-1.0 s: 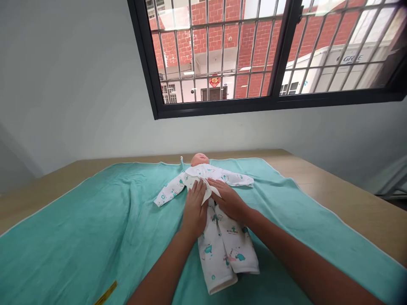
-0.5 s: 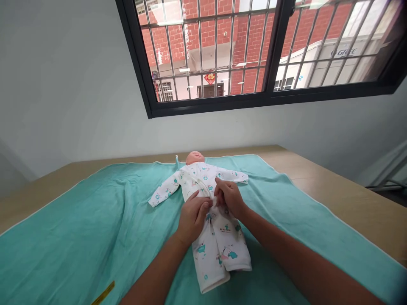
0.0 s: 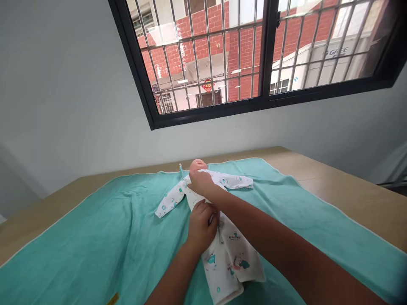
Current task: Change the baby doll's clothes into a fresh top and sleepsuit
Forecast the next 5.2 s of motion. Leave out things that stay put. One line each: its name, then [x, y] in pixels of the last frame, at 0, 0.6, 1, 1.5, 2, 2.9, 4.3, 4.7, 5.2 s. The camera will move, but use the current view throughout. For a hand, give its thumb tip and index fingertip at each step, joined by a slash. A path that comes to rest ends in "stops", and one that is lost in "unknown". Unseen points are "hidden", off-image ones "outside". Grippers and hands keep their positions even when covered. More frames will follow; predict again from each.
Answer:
left hand: [216, 212]/[222, 212] [215, 213]/[221, 212] [211, 192]/[211, 194] [202, 174]/[201, 176] [198, 174]/[200, 173] unknown
right hand: [189, 185]/[191, 182] [209, 170]/[208, 171] [205, 176]/[208, 173] [205, 174]/[206, 174] [209, 171]/[207, 172] [204, 185]/[202, 182] [222, 233]/[211, 212] [234, 238]/[217, 230] [223, 222]/[217, 215]

